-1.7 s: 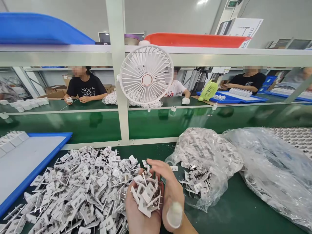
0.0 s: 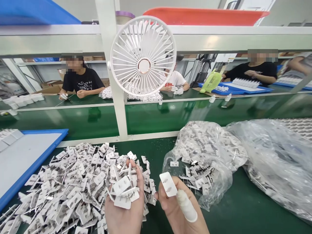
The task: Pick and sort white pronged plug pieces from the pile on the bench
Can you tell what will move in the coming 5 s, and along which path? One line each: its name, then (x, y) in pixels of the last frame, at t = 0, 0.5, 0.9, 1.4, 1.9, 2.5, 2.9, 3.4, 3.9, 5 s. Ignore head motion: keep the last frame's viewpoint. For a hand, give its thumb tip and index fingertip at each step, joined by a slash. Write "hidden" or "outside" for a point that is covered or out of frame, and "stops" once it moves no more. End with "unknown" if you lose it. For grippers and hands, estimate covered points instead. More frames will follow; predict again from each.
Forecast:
handful of white plug pieces: (124, 188) (99, 194) (106, 193) (115, 195) (119, 197) (119, 197) (116, 197) (119, 197) (119, 196) (123, 200)
white pronged plug piece: (168, 184) (140, 171) hidden hidden hidden hidden hidden hidden hidden hidden
white pronged plug piece: hidden hidden hidden (123, 176) (138, 167) (146, 166) (136, 165) hidden hidden hidden
white pronged plug piece: hidden hidden hidden hidden hidden hidden hidden (121, 176) (131, 166) (138, 167)
left hand: (118, 180)/(120, 163) (94, 190)/(98, 169) (100, 188)/(104, 169) (120, 195)/(112, 174) (113, 183)/(116, 166) (113, 187)/(119, 171) (111, 187)/(114, 172) (117, 187)/(110, 171) (112, 186)/(115, 172) (114, 188)/(119, 174)
right hand: (177, 184)/(167, 194) (140, 175)/(142, 180) (130, 180)/(125, 176) (132, 176)/(124, 176) (138, 173)/(139, 156) (143, 168)/(138, 152) (136, 166)/(132, 158) (130, 173)/(125, 177) (136, 160)/(137, 165) (141, 171)/(138, 160)

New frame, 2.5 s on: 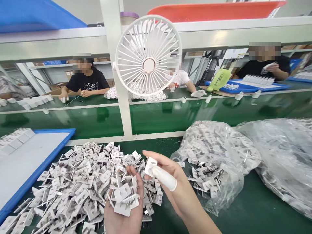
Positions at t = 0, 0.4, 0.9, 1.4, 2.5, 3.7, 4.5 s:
handful of white plug pieces: (124, 197) (121, 196) (124, 197) (124, 196) (128, 200) (132, 199) (136, 197)
white pronged plug piece: (151, 166) (141, 165) hidden hidden hidden hidden hidden
white pronged plug piece: hidden hidden (127, 176) (136, 166) (144, 168) (140, 166) (145, 162)
left hand: (119, 186)/(124, 171) (117, 187)/(119, 171) (122, 187)/(115, 170) (117, 185)/(121, 172) (119, 188)/(124, 174) (124, 187)/(126, 175) (123, 188)/(128, 175)
right hand: (148, 169)/(143, 152) (141, 166)/(137, 158) (135, 174)/(130, 177) (141, 160)/(142, 166) (146, 171)/(143, 160) (143, 160)/(142, 163) (151, 169)/(152, 172)

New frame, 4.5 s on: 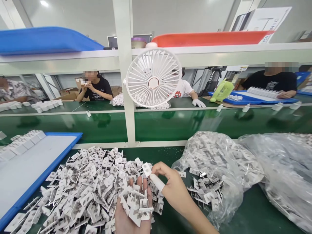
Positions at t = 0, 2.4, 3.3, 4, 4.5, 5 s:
handful of white plug pieces: (136, 203) hidden hidden (125, 208) (131, 204) (119, 208)
white pronged plug piece: hidden hidden hidden (132, 212) (141, 211) (148, 184)
right hand: (152, 176)/(153, 179) (120, 194)/(117, 194) (137, 174)/(131, 176) (133, 221)/(137, 212) (150, 209)/(145, 213) (155, 181)/(145, 178)

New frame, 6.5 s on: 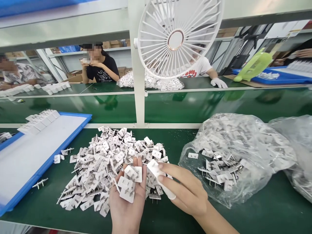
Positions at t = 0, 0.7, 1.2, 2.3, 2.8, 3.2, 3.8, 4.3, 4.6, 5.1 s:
handful of white plug pieces: (128, 183) (127, 184) (127, 185) (129, 188) (124, 188) (123, 189) (122, 191) (121, 195) (125, 195) (129, 188)
white pronged plug piece: (155, 169) (147, 153) hidden hidden hidden hidden hidden hidden hidden hidden
white pronged plug piece: (137, 174) (136, 176) (136, 177) (139, 179) (143, 166) (139, 157) hidden hidden hidden hidden
white pronged plug piece: hidden hidden hidden hidden (129, 175) (128, 176) (137, 167) (141, 157) hidden hidden
left hand: (124, 173)/(128, 161) (122, 175)/(126, 164) (122, 176)/(126, 164) (124, 176)/(124, 168) (122, 176)/(123, 165) (121, 177)/(120, 168) (121, 176)/(120, 169) (121, 177)/(121, 171) (125, 176)/(126, 174) (122, 171)/(127, 172)
right hand: (165, 181)/(157, 178) (154, 163)/(149, 163) (151, 157)/(146, 155) (146, 176)/(139, 181) (146, 164)/(147, 171) (143, 160)/(135, 154) (142, 163)/(145, 171) (148, 154)/(147, 161) (135, 180)/(126, 173) (135, 177)/(128, 184)

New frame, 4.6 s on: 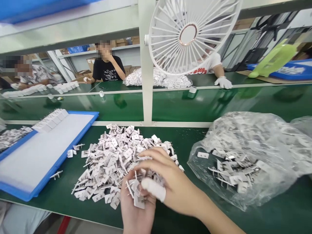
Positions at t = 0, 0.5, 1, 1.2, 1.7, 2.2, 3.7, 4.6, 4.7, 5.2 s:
handful of white plug pieces: (136, 191) (140, 185) (145, 182) (145, 186) (148, 195) (144, 186) (145, 195) (148, 197) stops
white pronged plug piece: hidden hidden (151, 159) (151, 159) (153, 168) hidden hidden hidden hidden hidden
white pronged plug piece: hidden hidden hidden hidden hidden (143, 178) (147, 186) (155, 167) hidden hidden
left hand: (135, 173)/(137, 171) (133, 168)/(138, 169) (138, 166)/(145, 166) (143, 167)/(148, 171) (147, 171)/(153, 175) (141, 162)/(150, 164) (140, 167)/(150, 169) (149, 169)/(156, 175) (146, 167)/(153, 167) (144, 169)/(156, 169)
right hand: (147, 177)/(138, 169) (147, 174)/(140, 180) (155, 165)/(157, 158) (157, 167)/(160, 158) (159, 178)/(156, 162) (157, 159)/(150, 150) (154, 193)/(143, 182) (169, 157)/(164, 174) (166, 162)/(161, 174) (159, 176)/(155, 181)

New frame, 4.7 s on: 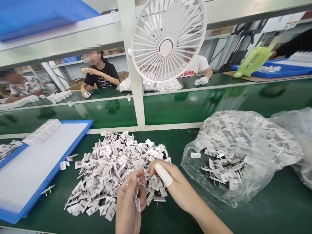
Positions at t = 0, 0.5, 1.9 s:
handful of white plug pieces: (138, 198) (139, 199) (148, 212)
white pronged plug piece: hidden (140, 184) (148, 190)
left hand: (136, 172)/(144, 171) (135, 173)/(146, 172) (138, 176)/(156, 182)
right hand: (154, 164)/(151, 177) (149, 179)/(145, 184) (148, 179)/(156, 186)

